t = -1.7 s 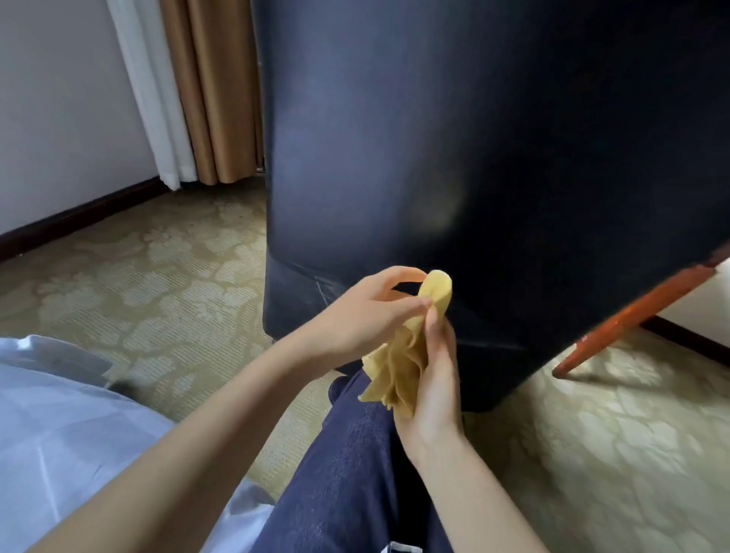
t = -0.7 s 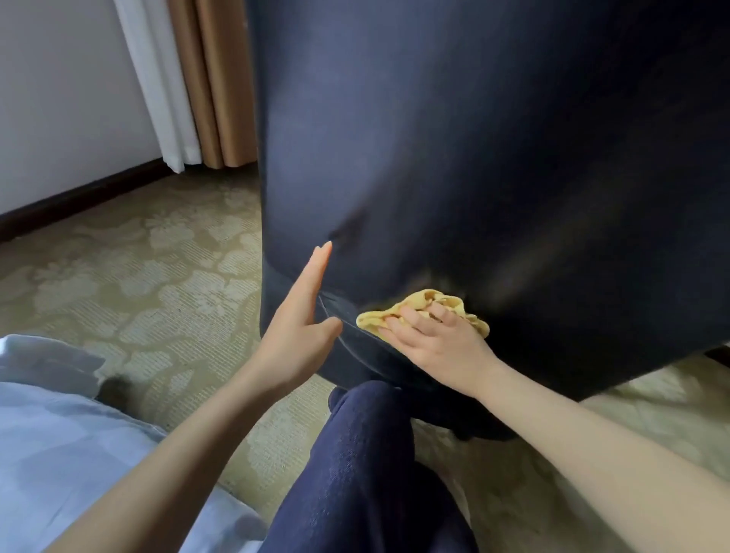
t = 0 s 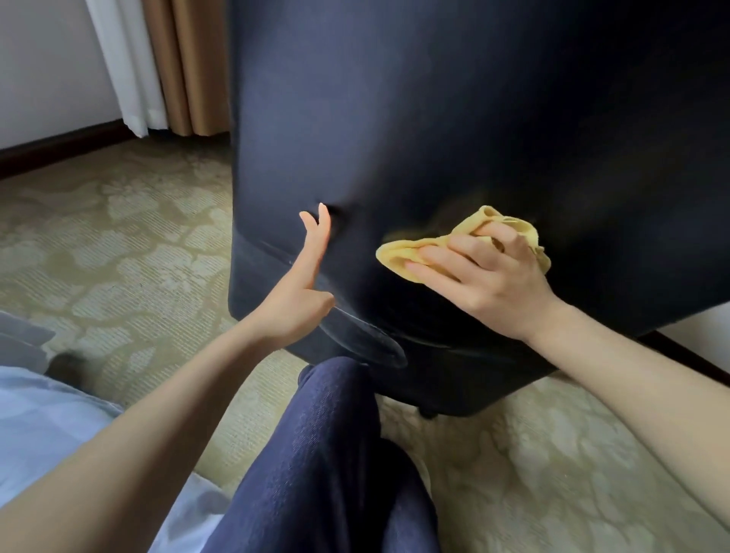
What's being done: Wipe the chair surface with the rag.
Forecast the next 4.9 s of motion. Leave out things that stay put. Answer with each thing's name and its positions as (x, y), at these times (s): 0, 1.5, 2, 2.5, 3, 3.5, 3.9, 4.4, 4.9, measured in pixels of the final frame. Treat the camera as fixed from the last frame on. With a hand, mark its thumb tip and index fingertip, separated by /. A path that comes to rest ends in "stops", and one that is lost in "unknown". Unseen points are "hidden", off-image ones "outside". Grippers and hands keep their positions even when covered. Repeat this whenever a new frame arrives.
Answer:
yellow rag: (465, 242) (435, 264) (467, 366) (536, 269) (437, 276) (501, 388) (517, 275) (410, 127) (290, 123)
black office chair: (456, 171) (438, 202) (452, 220) (479, 211) (460, 212) (468, 213) (491, 179) (475, 179) (475, 179)
left hand: (318, 303)/(329, 203) (318, 292)/(390, 239) (307, 290)/(380, 233) (316, 305)/(384, 238) (311, 293)/(380, 234) (320, 300)/(380, 233) (319, 297)/(382, 236) (301, 305)/(356, 244) (224, 283)/(208, 208)
right hand: (431, 259)/(416, 251) (402, 289)/(393, 289) (468, 394)/(459, 390) (496, 287)/(477, 287) (407, 291)/(385, 283) (514, 426)/(495, 414) (490, 297)/(472, 297) (373, 156)/(368, 171) (269, 142)/(264, 145)

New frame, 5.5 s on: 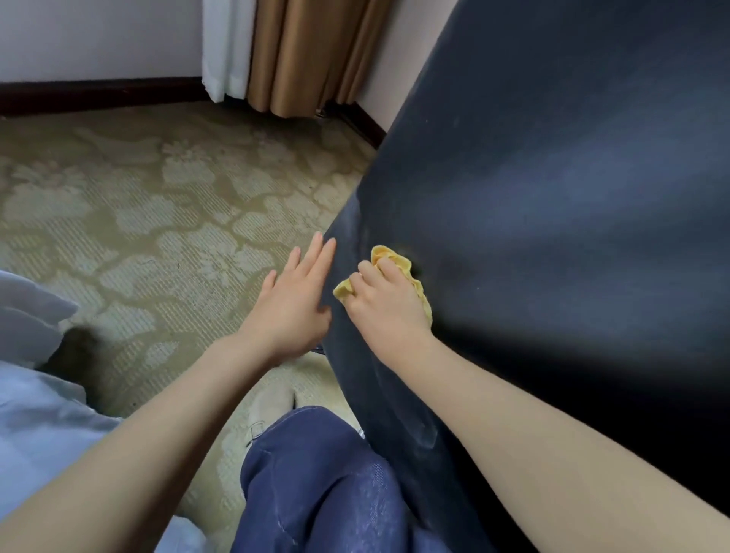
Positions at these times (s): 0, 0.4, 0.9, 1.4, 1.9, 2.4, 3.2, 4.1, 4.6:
yellow rag: (386, 277) (485, 340) (455, 190) (378, 302) (511, 368) (441, 193) (415, 388) (483, 351) (511, 479)
black office chair: (559, 251) (612, 274) (584, 320) (584, 320) (627, 333) (571, 316) (571, 316) (589, 346) (591, 358)
left hand: (324, 300)/(330, 232) (371, 302)/(398, 213) (310, 348)/(333, 265) (314, 346)/(335, 270) (341, 344)/(385, 269) (317, 361)/(346, 285) (344, 393)/(422, 323) (367, 363)/(436, 288) (363, 374)/(436, 295)
right hand: (358, 312)/(351, 295) (456, 369)/(447, 373) (411, 209)/(403, 206) (355, 348)/(357, 338) (484, 388)/(475, 392) (398, 233)/(399, 230) (401, 426)/(387, 401) (452, 383)/(436, 369) (511, 510)/(497, 490)

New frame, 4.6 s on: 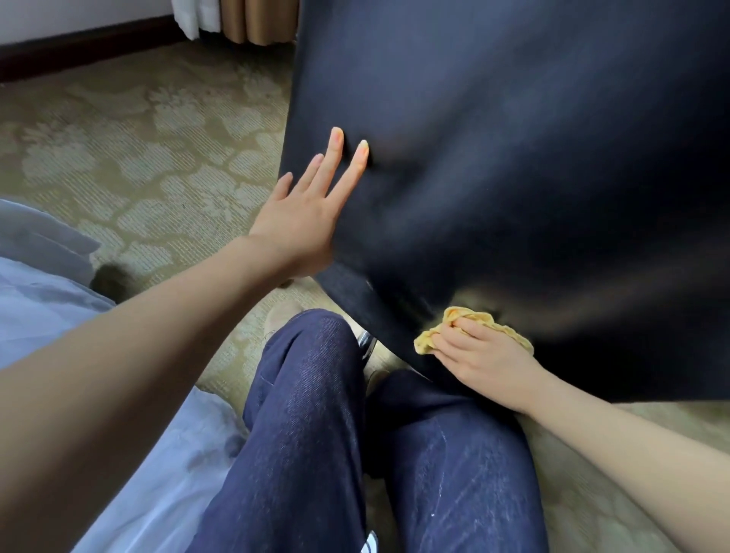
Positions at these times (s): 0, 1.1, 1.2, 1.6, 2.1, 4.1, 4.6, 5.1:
yellow rag: (470, 326) (381, 268) (402, 297) (482, 300) (414, 143) (290, 183) (339, 266) (408, 191)
black office chair: (508, 177) (483, 183) (483, 186) (531, 174) (422, 173) (422, 173) (422, 173) (470, 178)
left hand: (311, 230)/(360, 140) (296, 219)/(353, 147) (294, 222)/(352, 149) (301, 227)/(357, 146) (258, 252)/(279, 171) (210, 225)/(240, 206) (252, 237)/(287, 196) (288, 239)/(327, 178)
right hand: (469, 351)/(457, 336) (364, 302)/(347, 278) (388, 333)/(372, 311) (476, 340)/(461, 328) (389, 191)/(375, 188) (273, 219)/(266, 198) (308, 288)/(314, 275) (387, 230)/(375, 231)

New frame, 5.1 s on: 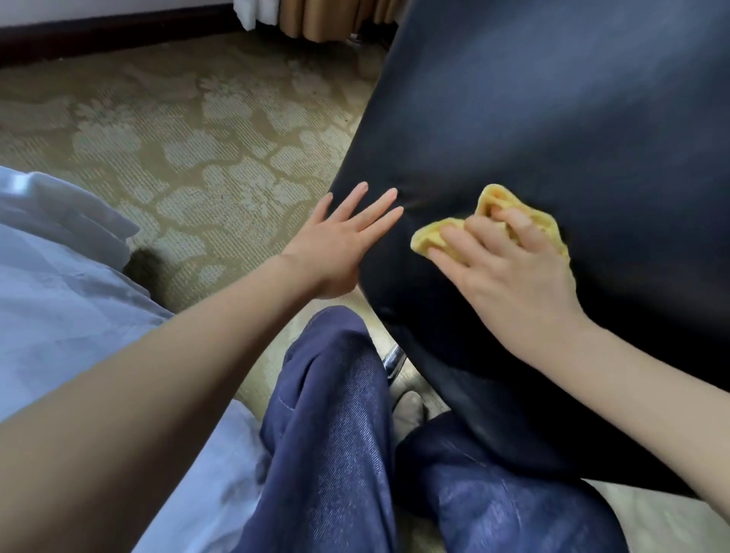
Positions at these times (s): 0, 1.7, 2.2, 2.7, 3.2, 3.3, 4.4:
yellow rag: (493, 222) (552, 278) (441, 305) (520, 411) (559, 323) (525, 325) (607, 423)
black office chair: (553, 211) (582, 232) (553, 232) (581, 241) (590, 242) (577, 242) (597, 268)
left hand: (347, 257)/(399, 196) (368, 283)/(450, 246) (375, 295)/(438, 244) (386, 322)/(434, 249) (434, 366)/(465, 275) (431, 361)/(462, 273) (409, 352)/(469, 275)
right hand: (463, 262)/(446, 261) (525, 311)/(498, 308) (419, 341)/(401, 307) (496, 450)/(477, 427) (544, 363)/(527, 351) (500, 369)/(491, 354) (577, 465)/(557, 422)

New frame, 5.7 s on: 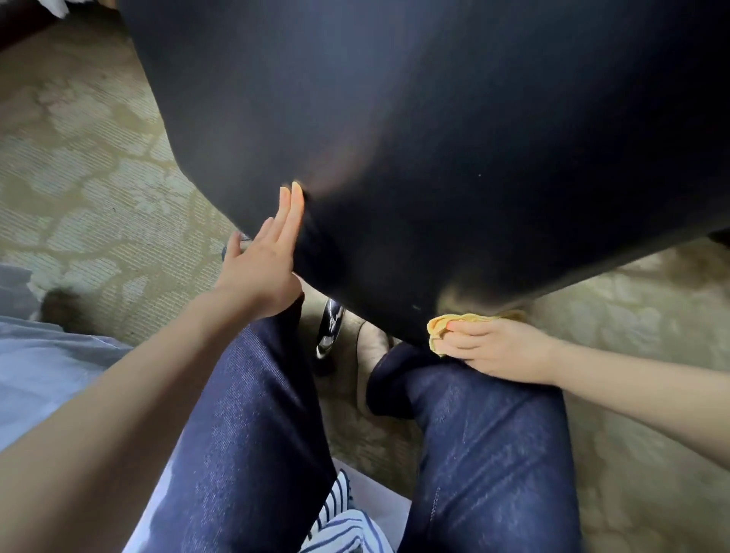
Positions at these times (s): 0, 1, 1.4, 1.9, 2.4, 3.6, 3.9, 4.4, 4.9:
yellow rag: (462, 326) outside (470, 255) outside hidden hidden hidden outside hidden
black office chair: (422, 137) outside outside hidden hidden hidden hidden outside outside
left hand: (279, 277)/(295, 182) (252, 2)/outside unknown
right hand: (489, 338)/(460, 329) outside (473, 284)/(453, 272) outside unknown

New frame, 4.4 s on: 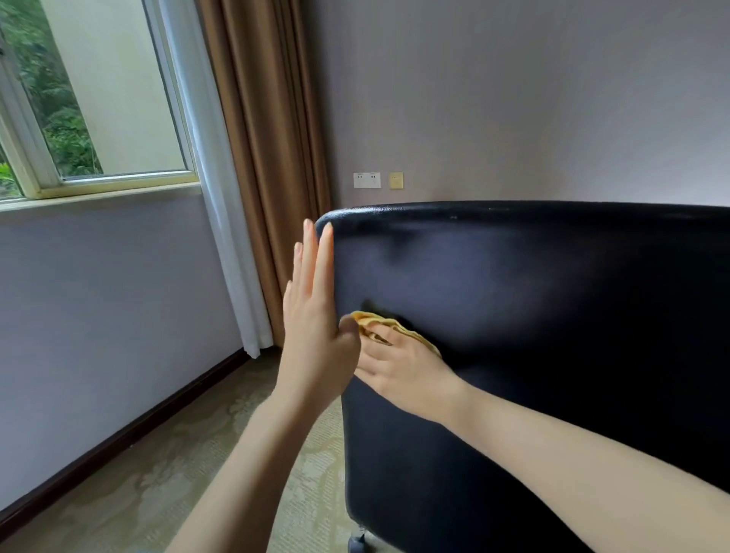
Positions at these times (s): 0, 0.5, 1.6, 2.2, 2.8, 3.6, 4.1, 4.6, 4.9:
yellow rag: (388, 331) (513, 293) (354, 290) (502, 455) (705, 271) outside (664, 184) (542, 188) (567, 194)
black office chair: (536, 365) (552, 394) (544, 384) (544, 384) (544, 384) (572, 414) (546, 404) (534, 407) (533, 406)
left hand: (337, 324)/(322, 222) (357, 289)/(380, 193) (291, 331)/(281, 247) (417, 403)/(439, 311) (523, 353)/(561, 246) (591, 183)/(561, 224) (529, 177)/(520, 219) (458, 179)/(459, 204) (453, 186)/(455, 200)
right hand: (385, 376)/(365, 352) (501, 295)/(453, 301) (331, 335)/(333, 330) (527, 492)/(511, 485) (685, 305)/(638, 309) (704, 224)/(623, 195) (666, 204)/(580, 170) (538, 195)/(486, 167) (532, 187)/(478, 167)

